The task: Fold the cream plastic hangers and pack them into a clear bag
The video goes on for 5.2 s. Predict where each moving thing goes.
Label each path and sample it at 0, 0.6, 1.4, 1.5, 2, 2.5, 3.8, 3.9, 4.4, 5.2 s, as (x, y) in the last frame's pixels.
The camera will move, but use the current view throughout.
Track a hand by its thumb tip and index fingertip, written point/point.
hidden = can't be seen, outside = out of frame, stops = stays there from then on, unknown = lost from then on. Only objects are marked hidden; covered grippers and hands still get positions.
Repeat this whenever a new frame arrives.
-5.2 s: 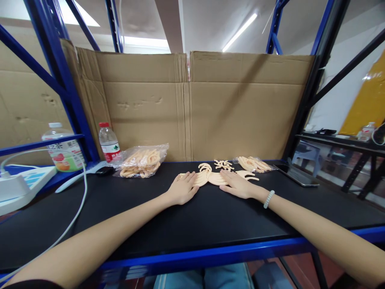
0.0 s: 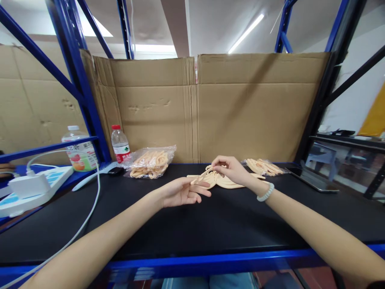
cream plastic hanger: (216, 181) (216, 182) (224, 173) (225, 173) (224, 175) (224, 181) (220, 189) (221, 189) (220, 192) (220, 192)
cream hanger end piece: (203, 175) (185, 169) (175, 170) (176, 169) (180, 170) (179, 172) (174, 191) (173, 192) (167, 198) (167, 198)
left hand: (202, 177)/(209, 185) (192, 174)/(191, 177) (189, 179)/(186, 179) (188, 178)/(185, 178) (190, 185)/(187, 183) (192, 188)/(185, 187) (199, 207)/(206, 200) (199, 207)/(206, 198) (200, 209)/(207, 199) (201, 210)/(208, 198)
right hand: (213, 168)/(213, 170) (217, 185)/(222, 185) (225, 172)/(224, 175) (226, 172)/(225, 174) (227, 175)/(224, 176) (226, 180)/(223, 182) (217, 189)/(219, 180) (217, 191)/(219, 180) (238, 163)/(234, 165) (240, 162)/(232, 160)

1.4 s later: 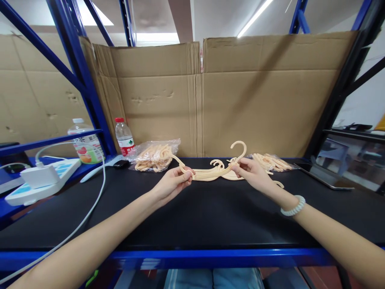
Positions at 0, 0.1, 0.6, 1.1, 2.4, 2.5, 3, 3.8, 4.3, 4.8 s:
cream plastic hanger: (230, 168) (232, 167) (232, 170) (231, 175) (227, 184) (228, 184) (227, 188) stops
cream hanger end piece: (180, 163) (180, 162) (185, 163) (183, 165) (176, 186) (174, 186) (183, 196) stops
cream hanger end piece: hidden hidden hidden hidden hidden hidden (244, 157) (242, 152) (205, 163) (189, 171)
left hand: (194, 173)/(191, 173) (193, 172)/(189, 172) (195, 179)/(191, 177) (197, 182)/(189, 181) (204, 201)/(211, 195) (203, 201)/(211, 192) (205, 203)/(212, 193) (205, 204)/(213, 193) (208, 186)/(207, 177) (201, 175)/(200, 176)
right hand: (231, 167)/(230, 169) (233, 166)/(231, 168) (233, 169)/(230, 170) (232, 175)/(229, 177) (222, 183)/(224, 175) (222, 185)/(224, 175) (243, 157)/(239, 159) (246, 156)/(238, 154) (226, 166)/(221, 157) (213, 185)/(205, 175)

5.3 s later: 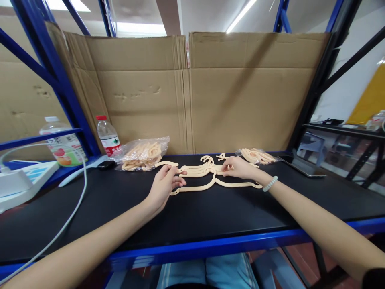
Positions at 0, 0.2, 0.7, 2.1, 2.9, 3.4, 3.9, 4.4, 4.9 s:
cream plastic hanger: (213, 170) (213, 169) (215, 150) (222, 157) (219, 159) (221, 158) (221, 158) (217, 161) (215, 163)
cream hanger end piece: (170, 164) (170, 163) (166, 167) (168, 165) (169, 164) (169, 163) (169, 164) (165, 164) (150, 166)
left hand: (181, 166)/(177, 170) (181, 167)/(176, 169) (185, 171)/(179, 170) (184, 173)/(178, 174) (182, 174)/(176, 173) (181, 174)/(175, 173) (182, 175)/(176, 174) (180, 175)/(172, 173) (178, 171)/(168, 170)
right hand: (223, 172)/(223, 172) (221, 172)/(223, 173) (223, 157)/(221, 154) (225, 160)/(225, 166) (222, 162)/(223, 169) (223, 161)/(221, 166) (223, 162)/(221, 167) (220, 163)/(222, 171) (216, 163)/(218, 169)

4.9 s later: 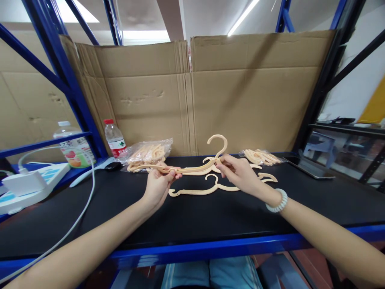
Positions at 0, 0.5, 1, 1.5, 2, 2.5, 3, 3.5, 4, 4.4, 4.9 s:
cream plastic hanger: (216, 165) (218, 161) (221, 166) (220, 166) (220, 167) (219, 170) (218, 173) (220, 168) (222, 163) (228, 156) (216, 183)
cream hanger end piece: (153, 167) (162, 168) (159, 163) (170, 155) (171, 160) (171, 164) (168, 166) (166, 167) (163, 170) (169, 163) (181, 193)
left hand: (180, 173)/(171, 171) (186, 175)/(178, 175) (180, 169)/(176, 172) (185, 172)/(182, 169) (186, 173)/(181, 172) (187, 181)/(181, 179) (186, 180)/(178, 178) (188, 179)/(180, 176) (190, 176)/(182, 176) (167, 170)/(162, 159) (193, 198)/(195, 193)
right hand: (218, 164)/(220, 170) (219, 164)/(217, 165) (218, 166)/(219, 172) (220, 165)/(222, 173) (222, 165)/(219, 168) (220, 170)/(217, 174) (219, 174)/(215, 179) (220, 167)/(218, 172) (220, 159)/(221, 165) (227, 153)/(224, 158) (215, 179)/(216, 169)

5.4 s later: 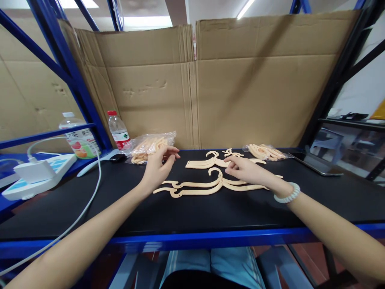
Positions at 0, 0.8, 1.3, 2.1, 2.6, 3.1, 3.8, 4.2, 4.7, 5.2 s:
cream plastic hanger: (221, 185) (218, 168) (218, 176) stops
cream plastic hanger: (221, 179) (217, 164) (218, 172) stops
cream plastic hanger: (215, 163) (215, 163) (215, 163) (215, 163) (215, 163) (216, 145) (222, 154) (223, 157) (221, 161) (222, 153)
cream hanger end piece: (168, 190) (168, 173) (174, 184) stops
cream hanger end piece: (171, 183) (175, 164) (174, 168) stops
cream hanger end piece: hidden hidden (238, 152) (224, 135) (187, 146) (167, 147) (167, 150) (175, 150) (177, 151) (164, 159)
left hand: (178, 158)/(182, 156) (200, 175)/(205, 176) (200, 181)/(205, 179) (205, 170)/(205, 162) (198, 161)/(193, 162) (186, 155)/(182, 150) (183, 159)/(179, 162) (189, 166)/(185, 168) (190, 168)/(184, 171) (185, 166)/(182, 165)
right hand: (226, 171)/(223, 166) (226, 174)/(224, 172) (237, 154)/(233, 156) (222, 144)/(220, 147) (221, 157)/(221, 157) (223, 152)/(225, 153) (228, 154)/(231, 165) (228, 158)/(227, 166) (226, 163)/(222, 171) (225, 155)/(224, 153)

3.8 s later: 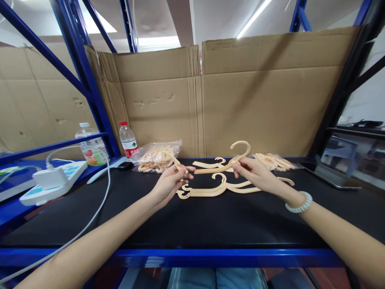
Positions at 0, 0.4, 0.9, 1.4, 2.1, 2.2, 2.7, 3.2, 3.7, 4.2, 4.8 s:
cream plastic hanger: (230, 166) (231, 170) (229, 173) (230, 165) (225, 199) (224, 196) (222, 185) stops
cream hanger end piece: (181, 193) (181, 193) (181, 193) (181, 193) (181, 193) (181, 193) (181, 183) (184, 180) (177, 182) stops
cream hanger end piece: (185, 188) (185, 188) (185, 188) (185, 188) (185, 188) (185, 188) (186, 175) (189, 173) (185, 176) stops
cream hanger end piece: (176, 161) (184, 161) (186, 163) (173, 170) (169, 200) (169, 199) (177, 186) (179, 183) (172, 186) stops
cream hanger end piece: hidden hidden hidden hidden hidden hidden hidden hidden (244, 161) (234, 149) (187, 166)
left hand: (190, 168)/(186, 171) (195, 176)/(191, 178) (197, 178)/(190, 180) (191, 176)/(188, 174) (207, 208)/(219, 202) (207, 206)/(218, 199) (206, 192)/(210, 183) (206, 189)/(211, 182) (205, 191)/(213, 183) (208, 181)/(209, 171) (204, 175)/(198, 172)
right hand: (234, 165)/(238, 175) (235, 169)/(234, 177) (233, 174)/(229, 181) (232, 165)/(231, 163) (229, 186)/(229, 185) (229, 185)/(229, 184) (221, 189)/(221, 173) (226, 182)/(228, 179) (242, 164)/(245, 164) (236, 151)/(236, 156) (212, 163)/(208, 163)

